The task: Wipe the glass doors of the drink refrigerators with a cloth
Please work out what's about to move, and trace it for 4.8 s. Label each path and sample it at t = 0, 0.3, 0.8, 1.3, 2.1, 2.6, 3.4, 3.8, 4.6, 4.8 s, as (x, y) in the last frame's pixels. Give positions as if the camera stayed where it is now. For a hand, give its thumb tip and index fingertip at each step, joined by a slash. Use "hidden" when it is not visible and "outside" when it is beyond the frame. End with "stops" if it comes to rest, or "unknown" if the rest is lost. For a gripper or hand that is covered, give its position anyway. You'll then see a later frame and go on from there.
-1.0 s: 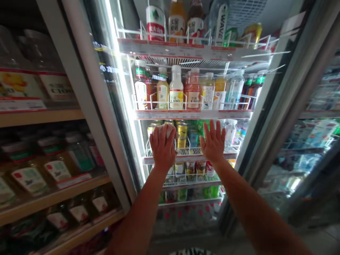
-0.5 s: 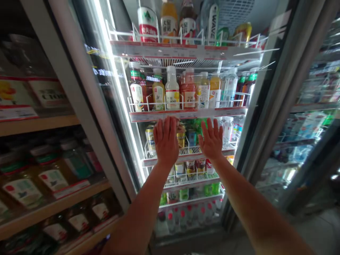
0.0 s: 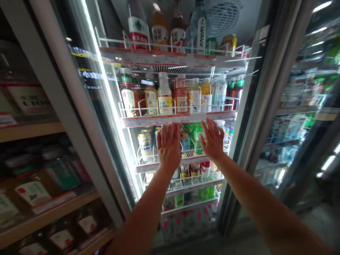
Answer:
patterned beige cloth: (176, 130) (190, 130) (197, 122) (193, 131) (141, 133) (137, 144) (183, 124) (190, 125) (194, 127) (195, 133)
left hand: (176, 142)/(178, 126) (190, 139)/(194, 124) (199, 132)/(201, 118) (194, 139)/(194, 126) (149, 142)/(140, 128) (147, 151)/(137, 138) (187, 135)/(186, 121) (193, 133)/(192, 119) (195, 134)/(195, 120) (197, 136)/(195, 124)
right hand: (200, 134)/(201, 121) (210, 129)/(214, 115) stops

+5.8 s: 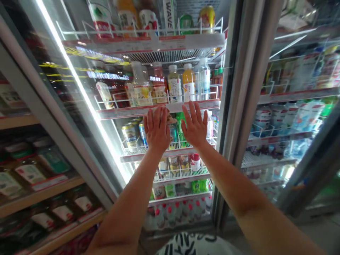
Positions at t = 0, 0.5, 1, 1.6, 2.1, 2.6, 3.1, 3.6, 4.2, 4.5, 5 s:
patterned beige cloth: (166, 118) (160, 112) (167, 110) (168, 122) (183, 123) (195, 116) (190, 107) (170, 106) (159, 118) (175, 111) (192, 112)
left hand: (167, 124)/(166, 108) (162, 121)/(159, 104) (173, 119)/(168, 103) (151, 122)/(144, 103) (149, 120)/(143, 105) stops
right hand: (183, 121)/(182, 106) (183, 121)/(183, 106) (185, 121)/(185, 107) (169, 137)/(163, 123) (183, 131)/(180, 118) (194, 125)/(192, 110) (188, 121)/(185, 106) (172, 120)/(166, 103) (159, 127)/(150, 114) (175, 121)/(169, 106) (191, 119)/(186, 105)

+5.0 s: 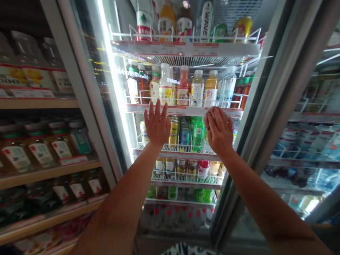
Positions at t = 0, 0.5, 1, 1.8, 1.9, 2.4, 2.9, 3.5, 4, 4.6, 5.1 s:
patterned beige cloth: (213, 117) (232, 106) (183, 103) (168, 112) (166, 124) (181, 119) (219, 109) (224, 134) (222, 141) (211, 128) (197, 112)
left hand: (170, 118)/(167, 103) (141, 105)/(131, 89) (141, 106)/(132, 91) (140, 106)/(132, 91) (140, 106)/(132, 91) (142, 106)/(131, 91) (142, 106)/(131, 91) (141, 106)/(131, 91) (140, 106)/(131, 90) (140, 107)/(133, 90) (141, 108)/(134, 91)
right hand: (211, 124)/(208, 109) (225, 121)/(227, 106) (180, 119)/(177, 104) (168, 125)/(161, 111) (167, 131)/(159, 118) (183, 129)/(176, 117) (213, 125)/(210, 111) (222, 142)/(224, 128) (220, 148)/(221, 136) (209, 135)/(213, 121) (194, 124)/(196, 109)

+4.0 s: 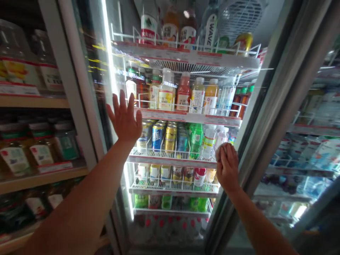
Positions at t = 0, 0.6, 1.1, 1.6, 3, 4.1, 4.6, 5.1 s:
patterned beige cloth: (223, 151) (213, 138) (200, 122) (170, 125) (165, 114) (181, 134) (199, 140) (233, 128)
right hand: (220, 158)/(222, 147) (211, 145)/(215, 131) (196, 133)/(199, 118) (170, 135)/(167, 119) (164, 127)/(160, 112) (179, 140)/(178, 125) (195, 147)/(196, 132) (225, 138)/(233, 124)

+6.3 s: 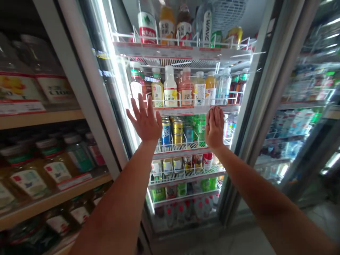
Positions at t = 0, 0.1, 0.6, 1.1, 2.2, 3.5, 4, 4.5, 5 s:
patterned beige cloth: (213, 115) (210, 108) (189, 117) (173, 114) (179, 119) (171, 97) (182, 116) (179, 113) (183, 108)
right hand: (208, 123)/(209, 109) (207, 121)/(208, 106) (188, 128)/(184, 114) (173, 122)/(171, 105) (205, 111)/(204, 95) stops

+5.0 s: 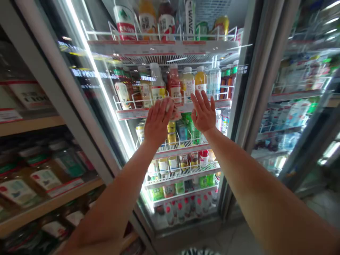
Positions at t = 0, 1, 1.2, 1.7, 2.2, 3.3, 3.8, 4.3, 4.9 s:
patterned beige cloth: (169, 108) (131, 112) (137, 127) (120, 123) (122, 104) (184, 130) (175, 149) (175, 150) (193, 151)
left hand: (165, 120)/(174, 105) (137, 126)/(134, 109) (140, 133)/(138, 118) (129, 131)/(121, 116) (130, 118)/(124, 100) (179, 136)/(187, 126) (170, 153)/(181, 145) (170, 158)/(180, 148) (191, 158)/(197, 148)
right hand: (194, 110)/(191, 94) (193, 110)/(190, 95) (193, 110)/(190, 96) (194, 110)/(190, 96) (194, 111)/(191, 95) (202, 108)/(201, 92) (202, 107)/(202, 92) (210, 140)/(213, 128) (210, 140)/(214, 128)

